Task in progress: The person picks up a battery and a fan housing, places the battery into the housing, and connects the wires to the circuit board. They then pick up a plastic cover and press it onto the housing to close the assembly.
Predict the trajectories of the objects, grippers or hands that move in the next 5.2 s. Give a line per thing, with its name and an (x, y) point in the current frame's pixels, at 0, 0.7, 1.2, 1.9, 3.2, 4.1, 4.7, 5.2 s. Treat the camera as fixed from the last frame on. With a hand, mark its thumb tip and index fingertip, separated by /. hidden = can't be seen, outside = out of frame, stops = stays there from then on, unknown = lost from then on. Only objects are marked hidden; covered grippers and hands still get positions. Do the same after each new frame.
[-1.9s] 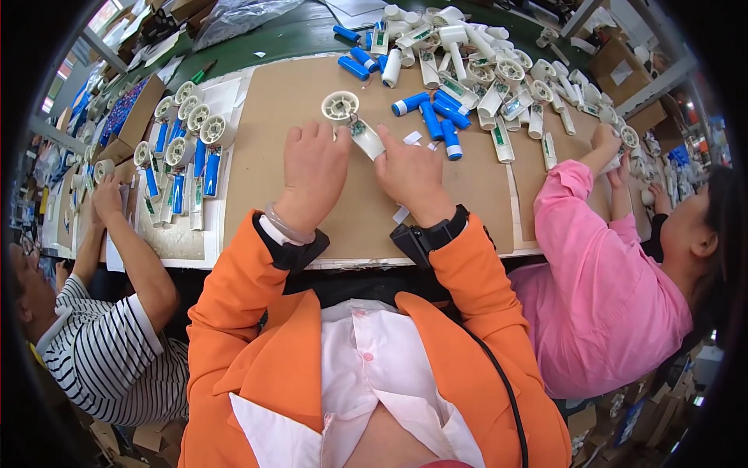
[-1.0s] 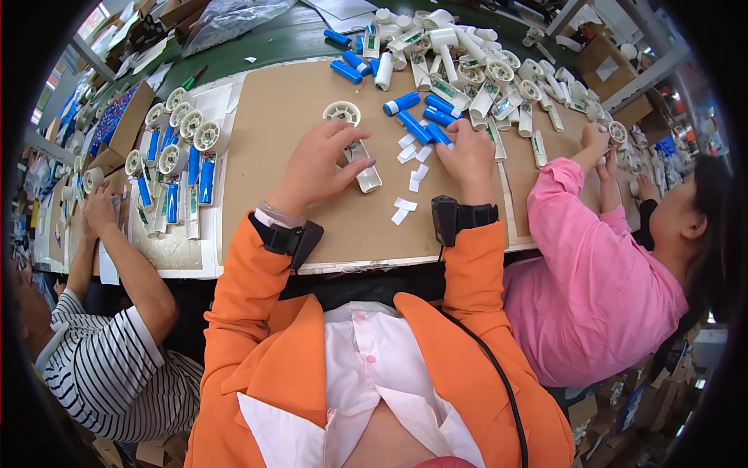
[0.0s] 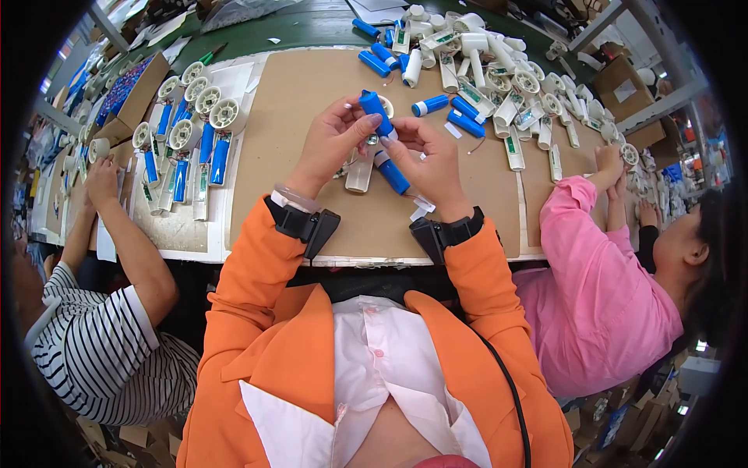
white fan housing: (362, 161) (362, 161) (362, 161) (362, 161) (362, 161) (362, 161) (362, 161) (377, 154)
blue battery: (376, 115) (367, 123) (369, 123) (367, 125) (359, 113) (381, 146) (418, 121) (400, 149)
blue battery: (392, 172) (392, 172) (392, 172) (392, 172) (455, 120) (463, 134) stops
left hand: (375, 120)/(378, 103) (374, 119)/(373, 105) (381, 126)/(374, 111) (374, 122)/(374, 107) (346, 99)/(360, 88) (372, 123)/(388, 104) (366, 138)/(368, 88) (376, 155)/(382, 100)
right hand: (388, 143)/(391, 121) (391, 139)/(385, 130) (390, 140)/(387, 131) (391, 140)/(385, 137) (448, 136)/(455, 132) (380, 187)/(390, 114) (408, 149)/(429, 100) (399, 177)/(402, 124)

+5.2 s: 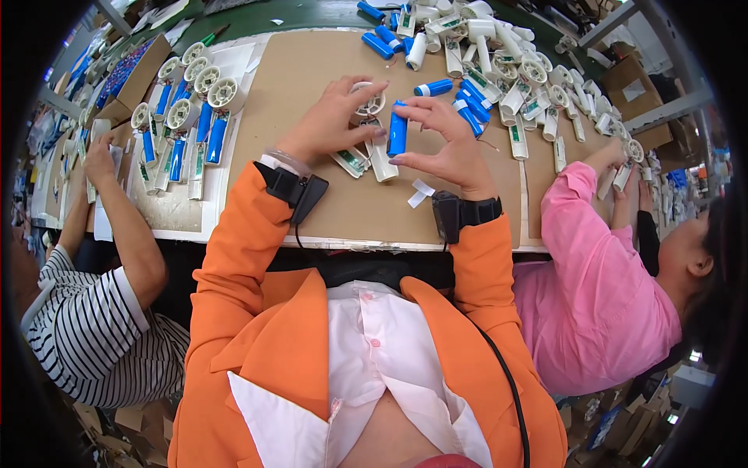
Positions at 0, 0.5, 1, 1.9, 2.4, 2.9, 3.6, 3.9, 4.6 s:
white fan housing: (375, 136) (353, 141) (354, 138) (358, 134) (357, 135) (364, 134) (363, 136) (365, 137) (358, 136)
blue battery: (399, 130) (392, 147) (389, 155) (377, 165) (374, 162) (377, 161) (371, 166) stops
right hand: (397, 159)/(402, 105) (396, 175)/(390, 126) (397, 184)/(384, 137) (384, 193)/(373, 152) (384, 191)/(374, 151) (382, 192)/(384, 132) (373, 179)/(380, 134) (372, 169)/(380, 130) (394, 137)/(389, 128)

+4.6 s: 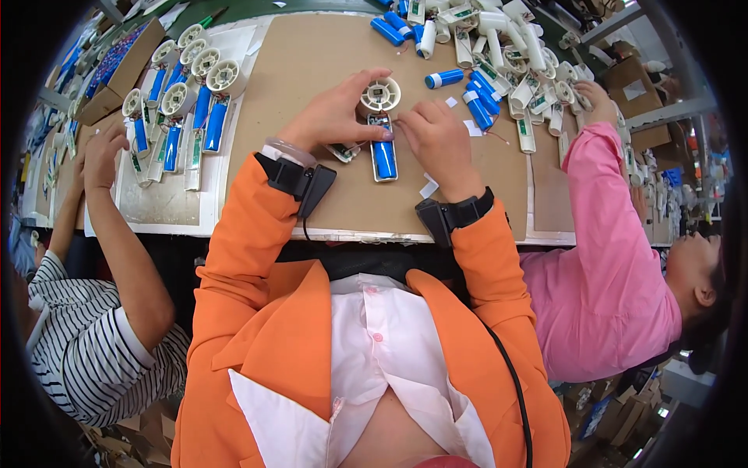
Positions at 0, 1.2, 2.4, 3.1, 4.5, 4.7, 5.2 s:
white fan housing: (380, 124) (379, 125) (378, 124) (378, 120) (248, 99) stops
blue battery: (385, 157) (381, 159) (381, 160) (379, 156) (238, 125) stops
white fan housing: hidden hidden hidden (528, 37) (528, 37) (527, 37) (509, 21)
left hand: (387, 138)/(386, 79) (386, 136)/(390, 75) (386, 136)/(390, 74) (390, 126)/(388, 75) (383, 96)/(380, 57) (382, 96)/(382, 62) (393, 102)/(390, 72)
right hand: (403, 126)/(399, 116) (397, 121)/(393, 116) (398, 128)/(393, 121) (432, 101)/(428, 88) (502, 74)/(513, 67) (523, 60)/(533, 55) (523, 47)/(531, 39)

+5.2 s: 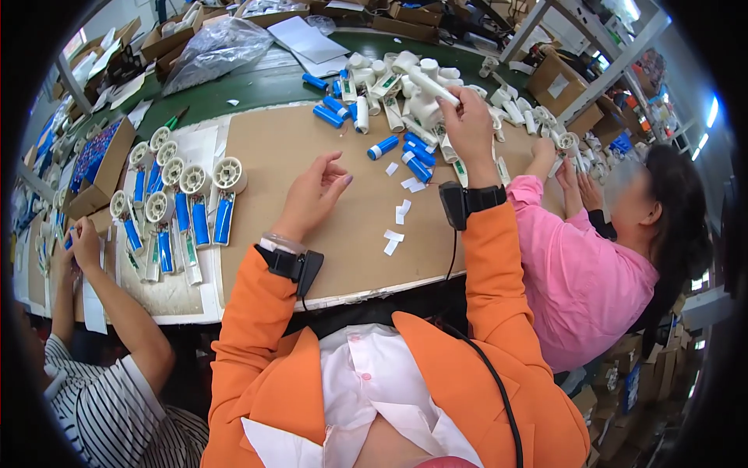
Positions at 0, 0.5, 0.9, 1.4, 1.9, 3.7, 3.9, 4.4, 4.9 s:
blue battery: (383, 147) (383, 147) (383, 147) (383, 147) (383, 147) (322, 168) (324, 167) (331, 171) (334, 172)
white fan housing: (424, 82) (336, 163) (343, 177) (359, 172) (350, 189) (342, 207) stops
left hand: (346, 179)/(338, 154) (317, 146)/(321, 146) (342, 183)/(320, 146) (360, 211)/(348, 155) (315, 187)/(326, 152) (313, 175)/(311, 157) (318, 173)/(316, 158) (331, 163)/(330, 150) (342, 165)/(337, 150)
right hand: (442, 100)/(447, 89) (369, 218)/(368, 206) (357, 195)/(360, 175) (365, 185)/(369, 161) (358, 202)/(356, 178) (341, 184)/(342, 170) (342, 184)/(339, 171) (351, 186)/(344, 174) (353, 182)/(346, 175)

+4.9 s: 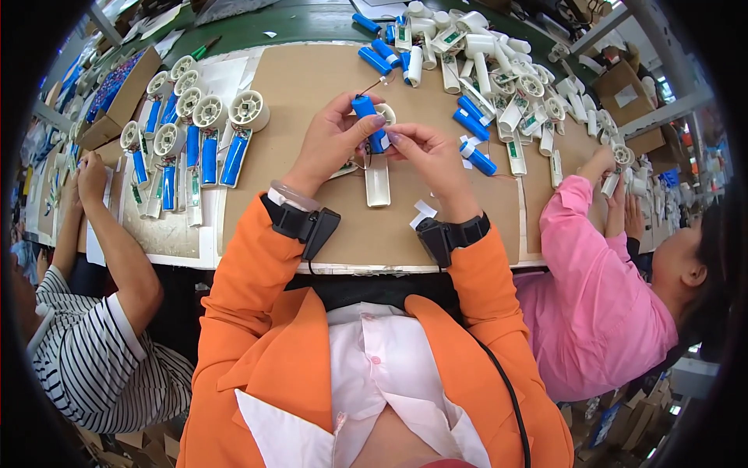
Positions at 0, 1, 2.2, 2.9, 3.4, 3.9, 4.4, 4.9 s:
blue battery: (370, 124) (367, 120) (375, 118) (396, 155) (420, 130) (392, 174) (387, 184) (379, 185)
white tape backing strip: (385, 142) (392, 134) (410, 122) hidden hidden hidden hidden hidden
left hand: (381, 118)/(379, 100) (384, 118)/(377, 100) (376, 113)/(374, 89) (384, 141)/(402, 113) (379, 136)/(378, 91) (376, 149)/(384, 106) stops
right hand: (392, 139)/(385, 129) (399, 135)/(396, 129) (420, 129)/(425, 121) (392, 195)/(402, 119) (408, 162)/(434, 103) (397, 203)/(396, 141) (394, 214)/(386, 157) (388, 213)/(380, 164)

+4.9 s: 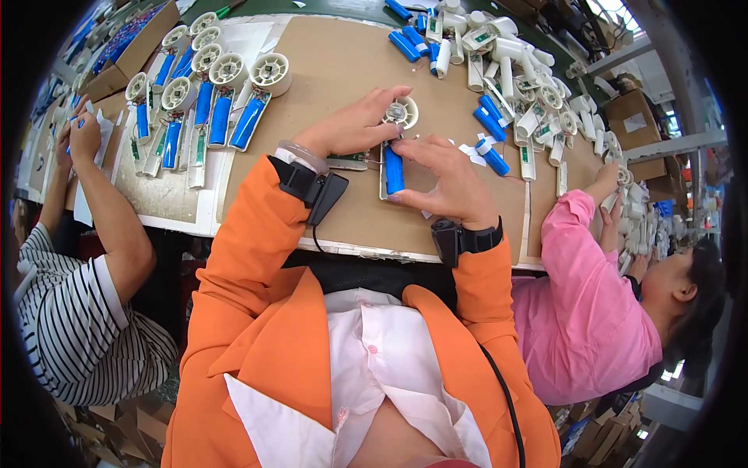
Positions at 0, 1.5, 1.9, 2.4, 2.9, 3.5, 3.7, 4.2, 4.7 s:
left hand: (396, 130)/(407, 90) (393, 155)/(407, 91) (395, 158)/(406, 92) (394, 158)/(406, 94) stops
right hand: (400, 196)/(399, 146) (387, 176)/(404, 164) (411, 158)/(419, 136) (411, 146)/(412, 135) stops

